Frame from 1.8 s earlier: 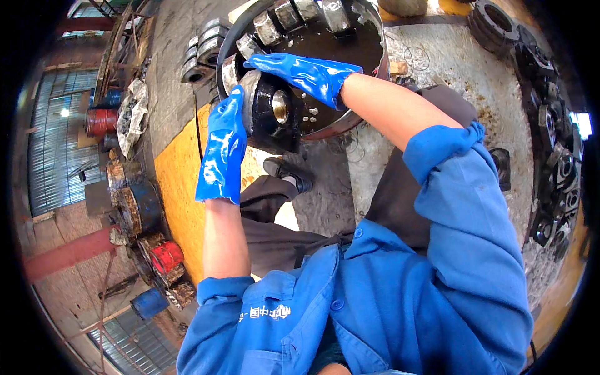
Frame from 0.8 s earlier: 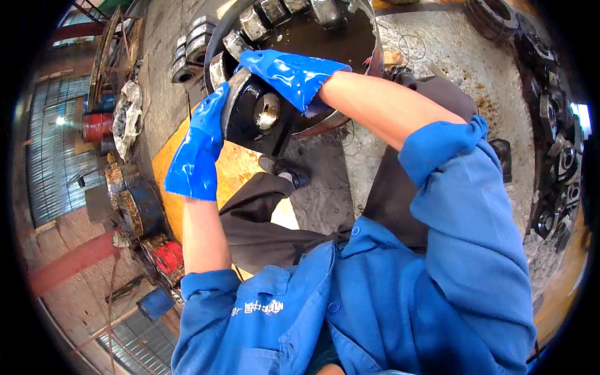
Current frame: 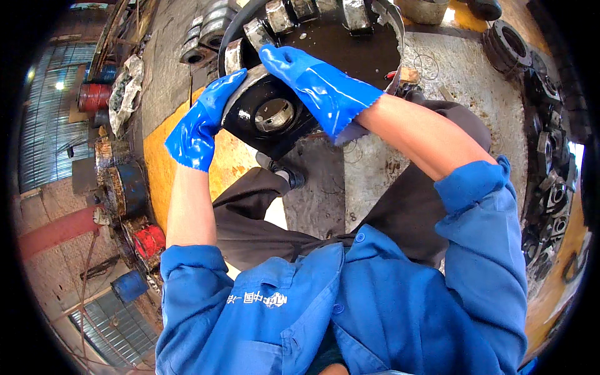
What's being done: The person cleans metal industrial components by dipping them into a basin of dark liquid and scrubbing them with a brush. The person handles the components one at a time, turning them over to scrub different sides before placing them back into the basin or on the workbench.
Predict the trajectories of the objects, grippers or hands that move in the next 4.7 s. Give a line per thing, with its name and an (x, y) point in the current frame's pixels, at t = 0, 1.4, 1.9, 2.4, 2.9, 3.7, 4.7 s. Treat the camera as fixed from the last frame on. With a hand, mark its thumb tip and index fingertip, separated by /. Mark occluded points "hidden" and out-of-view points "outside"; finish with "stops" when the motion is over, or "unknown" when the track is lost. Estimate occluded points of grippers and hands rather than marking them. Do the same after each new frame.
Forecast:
left hand: (236, 90)/(244, 73) (247, 77)/(256, 75) (247, 85)/(256, 84) (211, 91)/(211, 81) (228, 145)/(253, 139) (244, 122)/(273, 114) (245, 77)/(255, 85)
right hand: (262, 51)/(266, 62) (270, 85)/(269, 63) (260, 70)/(259, 69) (251, 78)/(249, 83) (250, 76)/(250, 80) (250, 86)/(252, 91) (259, 111)/(258, 105)

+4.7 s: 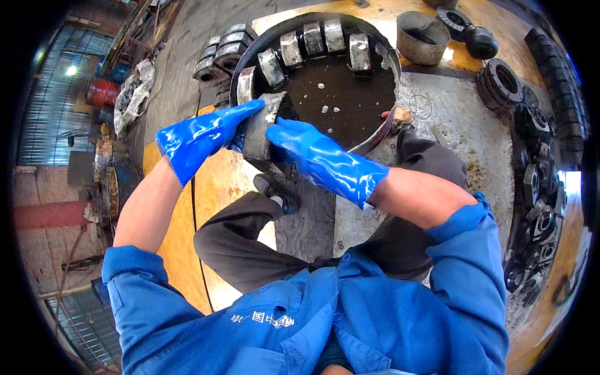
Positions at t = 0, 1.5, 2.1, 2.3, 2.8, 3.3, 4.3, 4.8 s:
metal bearing housing: (265, 134) (278, 136) (280, 139) (281, 138) (285, 137) stops
red-handled brush: (385, 114) hidden hidden hidden (341, 99) (342, 96) (312, 110) (314, 133)
left hand: (257, 105)/(265, 113) (262, 107)/(274, 106) (264, 101)/(276, 105) (266, 100)/(277, 105) (270, 95)/(278, 96) (267, 93)/(277, 92) (273, 89)/(280, 90) (272, 90)/(280, 92)
right hand: (268, 138)/(267, 132) (330, 98)/(339, 85) (386, 113)/(388, 110) (383, 105)/(383, 103) (367, 98)/(368, 90) (352, 89)/(351, 79) (307, 110)/(305, 107) (317, 135)/(315, 127)

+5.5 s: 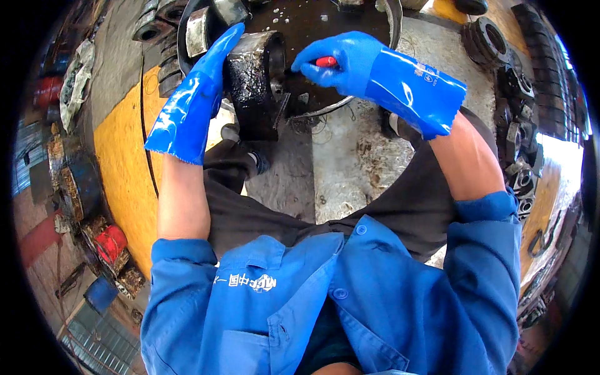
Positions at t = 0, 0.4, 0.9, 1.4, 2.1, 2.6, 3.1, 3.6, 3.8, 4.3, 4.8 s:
red-handled brush: (302, 72) (302, 70) (296, 71) (311, 56) (295, 56) (294, 72) (298, 50) (292, 55) (291, 54) (288, 59) (314, 60)
left hand: (236, 26)/(245, 30) (235, 29)/(243, 32) (237, 31)/(244, 37) (237, 27)/(245, 34) (236, 27)/(242, 38) (236, 29)/(240, 41) (239, 27)/(241, 41) (241, 29)/(238, 38) (242, 25)/(243, 39) (238, 27)/(240, 35) (238, 28)/(246, 39)
right hand: (310, 76)/(304, 65) (308, 75)/(300, 67) (305, 69)/(300, 62) (318, 56)/(312, 48) (289, 42)/(285, 41) (291, 58)/(288, 58) (302, 41)/(298, 36) (291, 49)/(294, 47) (296, 43)/(301, 43) (281, 53)/(281, 56) (332, 52)/(319, 48)

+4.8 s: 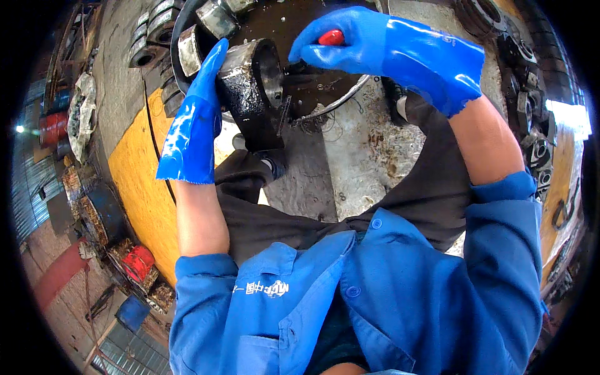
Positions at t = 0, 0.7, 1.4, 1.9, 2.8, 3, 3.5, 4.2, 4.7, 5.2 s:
metal bearing housing: (252, 93) (250, 93) (251, 93) (250, 94) (253, 93) (253, 94) (257, 97) (266, 91) (256, 107) (264, 112)
red-handled brush: (302, 62) (282, 86) (274, 64) (315, 74) (284, 56) (283, 54) (321, 49) (315, 74) hidden hidden
left hand: (224, 43)/(236, 52) (222, 43)/(233, 52) (221, 42)/(230, 54) (219, 46)/(238, 54) (223, 45)/(235, 46) (224, 47)/(234, 49) (236, 75)/(242, 54) (249, 63)/(258, 45) (223, 66)/(253, 65) (239, 57)/(266, 54)
right hand: (317, 51)/(305, 48) (287, 88)/(271, 81) (269, 70)/(268, 64) (338, 59)/(317, 58) (278, 46)/(274, 48) (275, 48)/(275, 48) (309, 39)/(312, 37) (298, 49)/(300, 35) (252, 55)/(246, 69) (241, 77)/(234, 89)

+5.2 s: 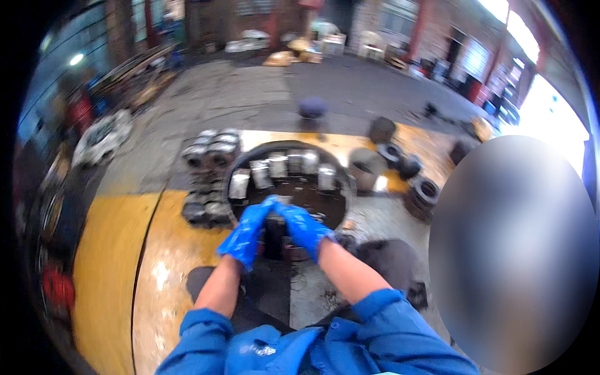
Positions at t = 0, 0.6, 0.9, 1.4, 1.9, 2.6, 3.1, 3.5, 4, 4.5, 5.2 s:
metal bearing housing: (274, 232) (260, 221) (260, 219) (253, 222) (245, 221) (267, 226) (263, 217) (257, 220) (482, 204) hidden hidden
left hand: (272, 200)/(281, 206) (246, 193)/(255, 199) (246, 194)/(254, 195) (238, 201)/(242, 197) (233, 201)/(242, 204) (250, 228)/(256, 214) (246, 204)/(255, 202) (240, 193)/(243, 204) (387, 162)/(381, 161) (344, 144)/(340, 140) (277, 188)/(281, 186)
right hand: (278, 206)/(267, 212) (262, 203)/(257, 206) (262, 203)/(260, 208) (254, 205)/(251, 210) (255, 203)/(251, 213) (271, 206)/(264, 208) (267, 210)/(259, 214) (267, 205)/(259, 213) (481, 220)/(486, 212) (419, 177)/(430, 168) (454, 196)/(445, 187)

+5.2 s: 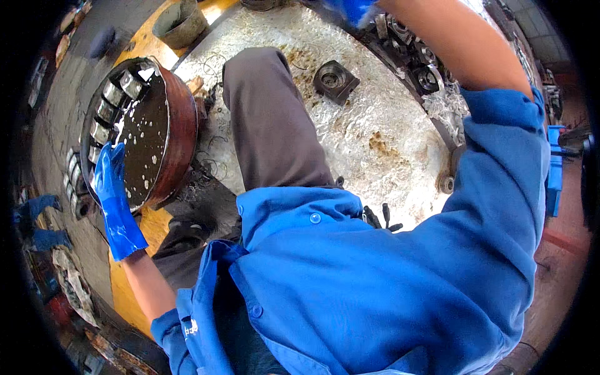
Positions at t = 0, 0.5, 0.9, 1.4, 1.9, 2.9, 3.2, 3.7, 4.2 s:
left hand: (104, 155)/(109, 144) (109, 169)/(114, 160) (110, 183)/(113, 174) (146, 146)/(139, 146) (170, 118)/(163, 115) (150, 161)/(142, 163) (168, 176)/(168, 176) (174, 172)/(173, 171) (145, 158)/(148, 156)
right hand: outside (166, 83)/(155, 76) (133, 141)/(128, 138) (128, 118)/(127, 115) (122, 60)/(125, 56) (119, 87)/(120, 85) (128, 111)/(128, 110) (158, 143)/(155, 140) (155, 154)/(152, 152)

